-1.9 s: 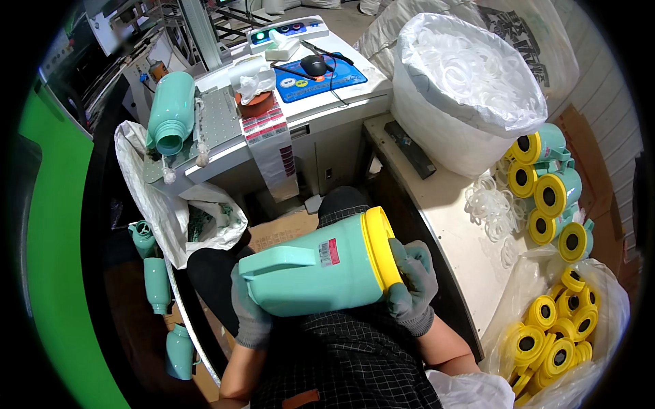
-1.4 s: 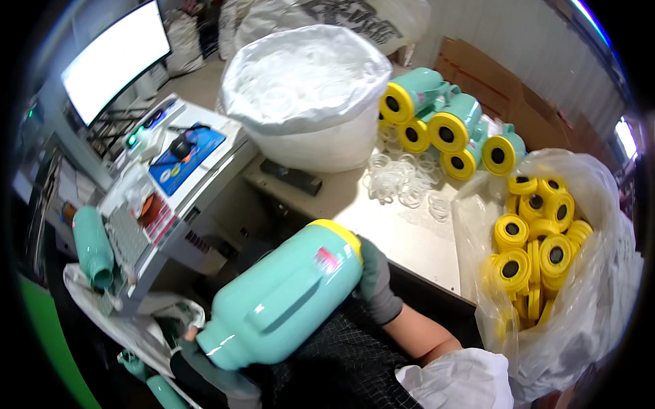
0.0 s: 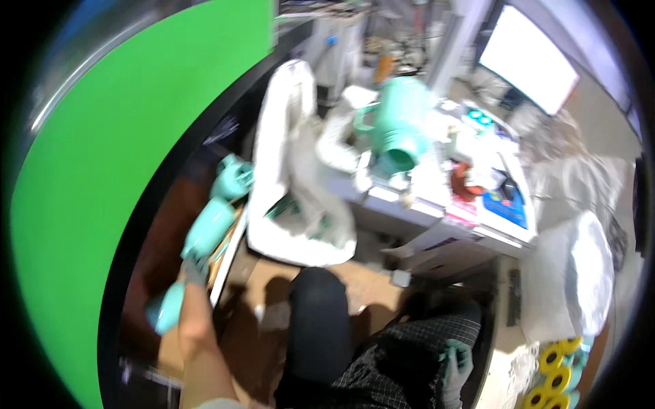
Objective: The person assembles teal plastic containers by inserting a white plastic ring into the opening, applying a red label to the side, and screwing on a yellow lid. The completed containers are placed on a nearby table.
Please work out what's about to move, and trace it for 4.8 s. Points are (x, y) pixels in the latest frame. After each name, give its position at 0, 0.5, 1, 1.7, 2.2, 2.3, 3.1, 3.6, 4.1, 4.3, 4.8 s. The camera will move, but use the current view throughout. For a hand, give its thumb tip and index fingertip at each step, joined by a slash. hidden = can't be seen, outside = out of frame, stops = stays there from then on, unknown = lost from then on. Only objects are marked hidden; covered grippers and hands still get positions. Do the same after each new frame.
teal plastic container: (209, 228) (207, 234) (392, 377) (383, 383) (383, 390) (391, 387) (437, 389) (438, 378) (425, 375) (424, 376) (411, 385)
white plastic ring: hidden hidden hidden hidden hidden hidden (519, 350) (457, 355) (425, 372) (421, 375) (411, 380)
teal plastic spoked scrap: hidden hidden (424, 379) (436, 394) hidden hidden hidden hidden hidden hidden hidden
left hand: (180, 250)/(186, 251) (191, 268)/(184, 265) (420, 391)/(447, 341) outside/(455, 369) outside/(439, 380) outside/(435, 377) (416, 397)/(446, 368) (418, 388)/(459, 356) (418, 392)/(419, 374) (417, 375)/(427, 358) (409, 361)/(416, 355)
right hand: (448, 345)/(446, 341) (419, 344)/(417, 336) (418, 372)/(421, 355) (430, 403)/(429, 392) (423, 297)/(454, 255) (431, 302)/(463, 268) (513, 353)/(515, 350) (450, 374)/(456, 369) (408, 398)/(424, 379) (403, 391)/(420, 376) (402, 394)/(416, 386)

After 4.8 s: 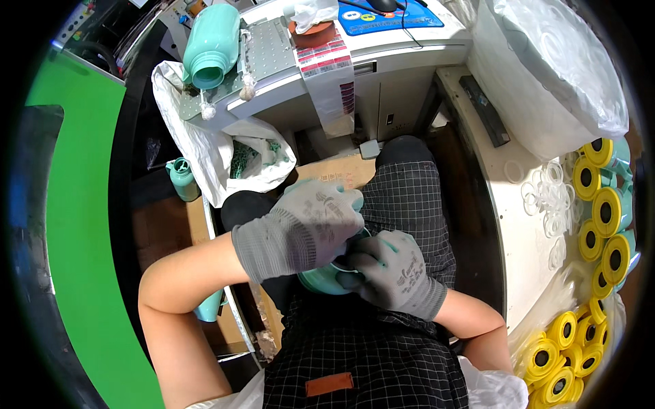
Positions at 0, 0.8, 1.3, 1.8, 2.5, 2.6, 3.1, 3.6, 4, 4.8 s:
teal plastic container: (212, 45) (212, 45) (212, 45) (212, 45) (212, 45) (212, 45) (212, 45) (205, 227) (271, 260) (310, 246)
teal plastic container: (327, 268) (368, 273) (326, 246) (336, 219) (330, 223) (330, 224) (385, 148) (294, 29) (193, 47) (215, 39)
red label sticker: hidden hidden (310, 59) (302, 92) (285, 219) (285, 222) (361, 111) (240, 26) hidden hidden
left hand: (332, 238)/(337, 229) (393, 240)/(392, 221) (311, 75)/(301, 66) (302, 101)/(295, 94) (277, 221)/(282, 222) (280, 222)/(282, 225) (230, 114)/(204, 85) (232, 222)/(170, 176) (289, 256)/(259, 210) (269, 219)/(263, 180)
right hand: (344, 281)/(355, 268) (415, 282)/(424, 246) (376, 293)/(385, 241) (385, 267)/(397, 227) (376, 276)/(395, 223) (374, 277)/(395, 223) (454, 203)/(452, 166) (334, 77)/(365, 18) (210, 85)/(199, 46) (542, 257)/(560, 249)

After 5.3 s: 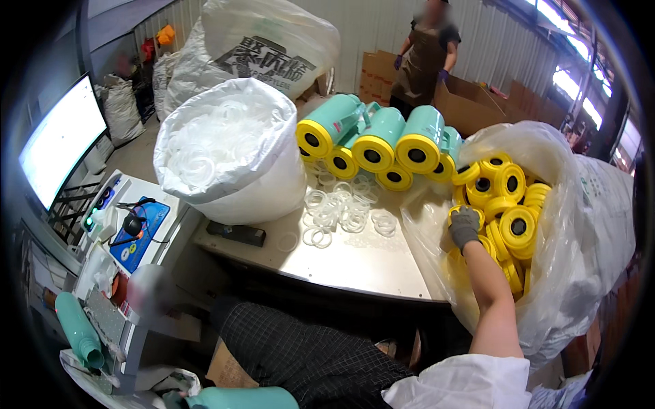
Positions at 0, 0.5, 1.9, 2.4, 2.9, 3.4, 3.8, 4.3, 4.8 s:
teal plastic container: (241, 400) (255, 363) (277, 385) (271, 350) (345, 65) hidden hidden hidden hidden
yellow round lid: (466, 217) (247, 304) (345, 339) (307, 285) (353, 107) hidden hidden hidden (237, 108)
left hand: (192, 404)/(179, 391) (202, 401)/(206, 391) outside/(193, 401) (228, 402)/(198, 381) (249, 379)/(226, 364) outside outside outside unknown
right hand: (452, 221)/(455, 213) (268, 311)/(263, 283) (323, 261)/(238, 270) (328, 290)/(313, 292) (379, 95)/(358, 96) (263, 388)/(255, 389) (273, 398)/(268, 398) outside/(272, 405) (256, 405)/(251, 400)

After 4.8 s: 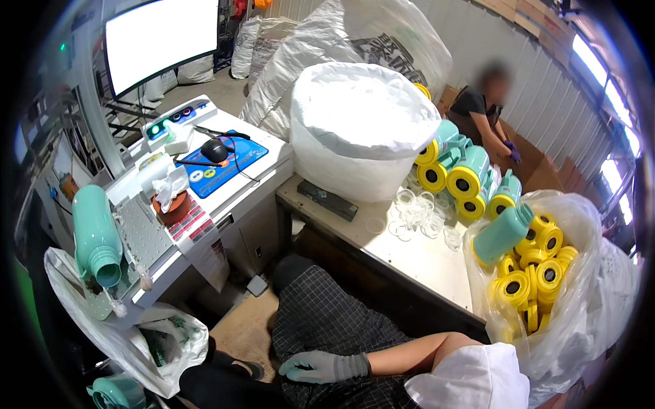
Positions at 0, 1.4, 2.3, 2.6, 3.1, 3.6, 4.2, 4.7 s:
teal plastic container: (118, 393) (309, 391) (290, 404) (298, 378) (329, 362) (312, 362) (301, 375) (304, 365)
white plastic ring: hidden hidden hidden hidden (407, 242) (314, 343) (314, 374) (319, 376)
left hand: (118, 404)/(109, 401) (373, 373)/(343, 320) (355, 398)/(307, 362) (313, 397)/(266, 357) (326, 378)/(300, 340) (330, 381)/(312, 369) (337, 389)/(315, 378) (334, 384)/(310, 375)
right hand: (289, 377)/(280, 371) (367, 367)/(358, 358) (222, 330)/(212, 287) (351, 293)/(350, 291) (401, 244)/(404, 242) (322, 345)/(301, 329) (347, 389)/(322, 372) (340, 375)/(323, 365)

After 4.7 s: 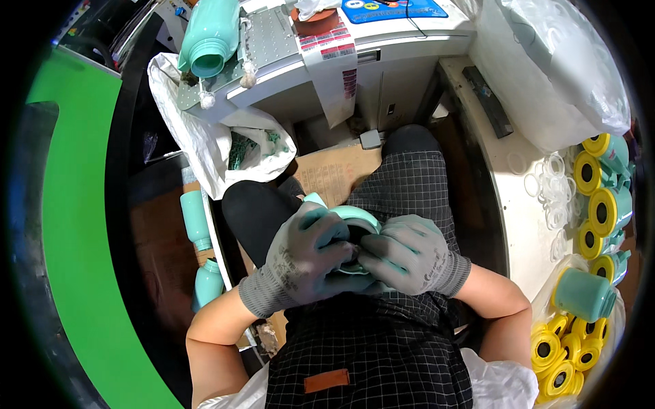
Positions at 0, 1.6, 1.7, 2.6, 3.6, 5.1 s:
teal plastic container: (211, 34) (211, 34) (211, 34) (211, 34) (211, 34) (171, 136)
teal plastic container: (346, 240) (350, 248) (351, 247) (367, 217) (335, 207) (353, 28)
red label sticker: hidden hidden hidden (316, 44) (280, 111) outside
left hand: (359, 279)/(346, 253) (347, 235)/(354, 219) (346, 237)/(355, 220) (331, 64)/(318, 47) (269, 132)/(258, 129) (206, 167)/(143, 144)
right hand: (371, 275)/(366, 254) (356, 274)/(364, 257) (357, 275)/(365, 258) (431, 262)/(437, 219) (381, 264)/(399, 213) (389, 88)/(428, 39)

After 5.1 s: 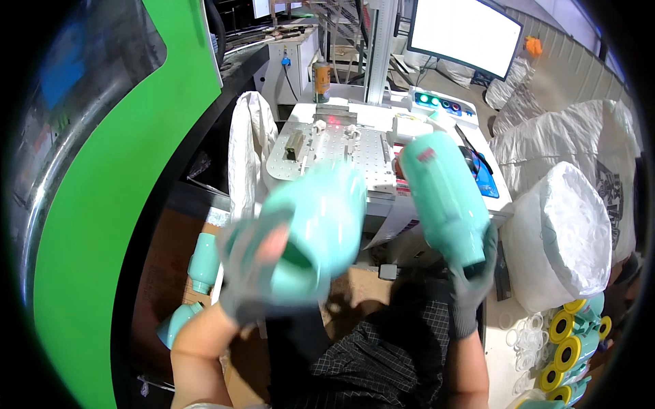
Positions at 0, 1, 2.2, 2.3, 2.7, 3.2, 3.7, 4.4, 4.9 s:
teal plastic container: (312, 227) (342, 350) (368, 357) (369, 356) (365, 354) (356, 342) (373, 319) (390, 345) (479, 344)
teal plastic container: (445, 198) (341, 116) (332, 124) stops
yellow round lid: hidden hidden hidden hidden outside (525, 402) (440, 356) (447, 342) (546, 374)
red label sticker: hidden hidden (345, 389) (346, 388) (343, 388) (340, 378) (386, 308) (405, 331) hidden
left hand: (315, 264)/(296, 222) (343, 352)/(336, 310) (371, 314)/(388, 291) (375, 311)/(393, 288) (377, 315)/(385, 289) (366, 295)/(373, 269) (307, 297)/(317, 288) (309, 317)/(325, 313) (362, 337)/(359, 301)
right hand: (451, 256)/(489, 228) (323, 161)/(323, 124) unknown

